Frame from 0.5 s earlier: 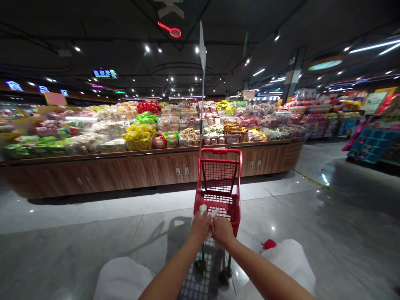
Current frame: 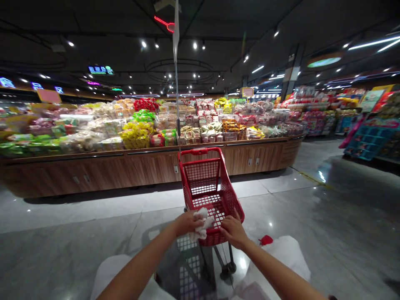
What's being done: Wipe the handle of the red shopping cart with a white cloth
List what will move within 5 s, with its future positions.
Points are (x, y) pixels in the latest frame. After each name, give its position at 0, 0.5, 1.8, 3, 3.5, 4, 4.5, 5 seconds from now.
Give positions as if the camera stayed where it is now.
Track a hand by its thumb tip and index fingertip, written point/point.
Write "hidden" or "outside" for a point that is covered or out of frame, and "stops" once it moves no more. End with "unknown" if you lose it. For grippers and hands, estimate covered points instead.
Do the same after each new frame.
red shopping cart with flag: (209, 198) (199, 196) (190, 200) (186, 201) (186, 202) (186, 203) stops
white cloth: (201, 223) (189, 206) (173, 203) (202, 214) (167, 203) (187, 213) (186, 213) (197, 216)
left hand: (199, 228)/(202, 226) (188, 207)/(192, 206) (174, 213)/(178, 199) (204, 212)/(204, 211) (171, 205)/(172, 202) (186, 210)/(186, 209) (187, 213)/(185, 210) (199, 215)/(198, 212)
right hand: (220, 226)/(223, 233) (205, 219)/(205, 220) (211, 211)/(212, 213) (211, 213)/(211, 214) (211, 213)/(211, 215) (212, 214)/(213, 217) stops

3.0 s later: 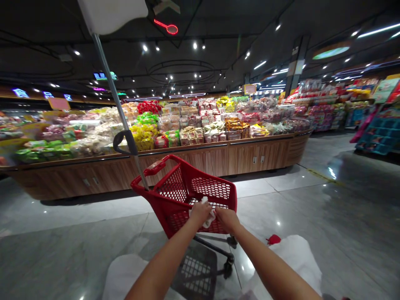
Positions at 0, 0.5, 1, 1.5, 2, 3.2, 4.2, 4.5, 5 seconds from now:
red shopping cart with flag: (191, 200) (191, 201) (190, 203) (189, 202) (187, 203) (204, 200) (223, 188) stops
white cloth: (207, 213) (172, 203) (192, 212) (191, 212) (202, 215) (154, 188) (194, 174) (211, 185) (215, 188)
left hand: (209, 211)/(208, 211) (176, 205)/(177, 201) (191, 210)/(190, 208) (192, 212)/(190, 209) (204, 214)/(203, 211) (155, 190)/(163, 186) (200, 178)/(201, 176) (220, 194)/(219, 193) (224, 198)/(224, 195)
right hand: (216, 212)/(216, 213) (215, 212)/(216, 214) (216, 213)/(218, 216) (215, 213)/(215, 214) (214, 213)/(216, 217) (202, 198)/(198, 190) (220, 185)/(223, 187) (223, 186)/(226, 187) (224, 185)/(226, 186)

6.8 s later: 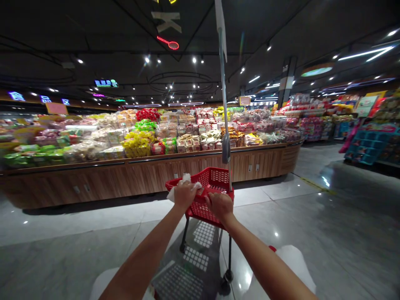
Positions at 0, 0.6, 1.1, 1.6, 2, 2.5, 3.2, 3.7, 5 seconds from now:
red shopping cart with flag: (206, 198) (204, 198) (203, 200) (202, 199) (201, 199) (201, 195) (199, 202) (196, 206) (195, 209)
white cloth: hidden (181, 188) (169, 188) (186, 189) (176, 187) (204, 199) (190, 200) (196, 199) (209, 206)
right hand: (207, 197)/(210, 197) (207, 195)/(208, 196) (211, 195)/(211, 196) (216, 193)/(218, 198) (218, 191)/(219, 195) (210, 190)/(206, 191) (219, 190)/(220, 197) (209, 203)/(211, 206) (219, 199)/(222, 204)

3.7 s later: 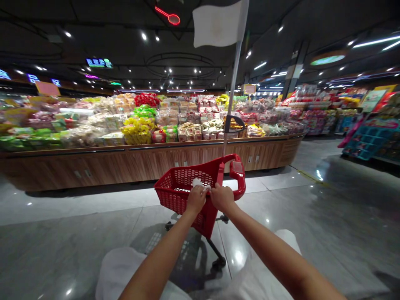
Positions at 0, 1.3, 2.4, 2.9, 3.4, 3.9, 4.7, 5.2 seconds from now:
red shopping cart with flag: (199, 192) (198, 195) (198, 192) (203, 190) (211, 188) (216, 188) (210, 190) (205, 188)
white cloth: (199, 186) (211, 192) (185, 201) (184, 209) (182, 211) (191, 209) (207, 214) (200, 216)
left hand: (206, 189)/(207, 190) (209, 188)/(212, 189) (186, 205)/(192, 199) (188, 211)/(189, 204) (178, 213)/(183, 209) (189, 212)/(192, 207) (203, 215)/(204, 210) (200, 207)/(200, 208)
right hand: (212, 190)/(213, 193) (222, 186)/(224, 190) (217, 196)/(211, 186) (200, 216)/(192, 200) (218, 210)/(211, 200) (206, 224)/(205, 216) (202, 179)/(204, 184) (219, 217)/(212, 207)

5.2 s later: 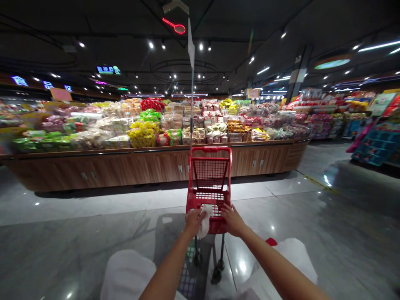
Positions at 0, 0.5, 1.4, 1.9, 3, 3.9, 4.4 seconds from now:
white cloth: (204, 221) (221, 212) (199, 221) (210, 224) (197, 221) (198, 211) (204, 205)
left hand: (204, 211)/(205, 213) (225, 221)/(223, 212) (205, 222)/(201, 218) (213, 223)/(211, 217) (197, 219)/(201, 219) (198, 208)/(204, 204) (202, 192)/(204, 185)
right hand: (223, 222)/(217, 211) (220, 222)/(214, 210) (221, 222)/(217, 215) (225, 219)/(221, 213) (230, 219)/(224, 215) (234, 234)/(224, 226) (214, 226)/(214, 220)

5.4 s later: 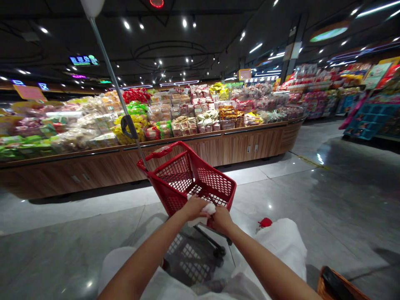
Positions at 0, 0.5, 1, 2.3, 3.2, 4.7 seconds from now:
red shopping cart with flag: (193, 183) (189, 187) (183, 190) (178, 189) (181, 193) (217, 183)
white cloth: (203, 211) (172, 198) (191, 211) (191, 211) (193, 211) (196, 182)
left hand: (207, 215)/(209, 203) (176, 197)/(174, 190) (193, 203)/(193, 201) (192, 200)/(192, 199) (194, 199)/(194, 199) (196, 194)/(204, 186)
right hand: (209, 217)/(209, 214) (214, 211)/(214, 211) (218, 206)/(220, 209) (205, 204)/(202, 199) (205, 205)/(200, 196) (207, 177)/(207, 184)

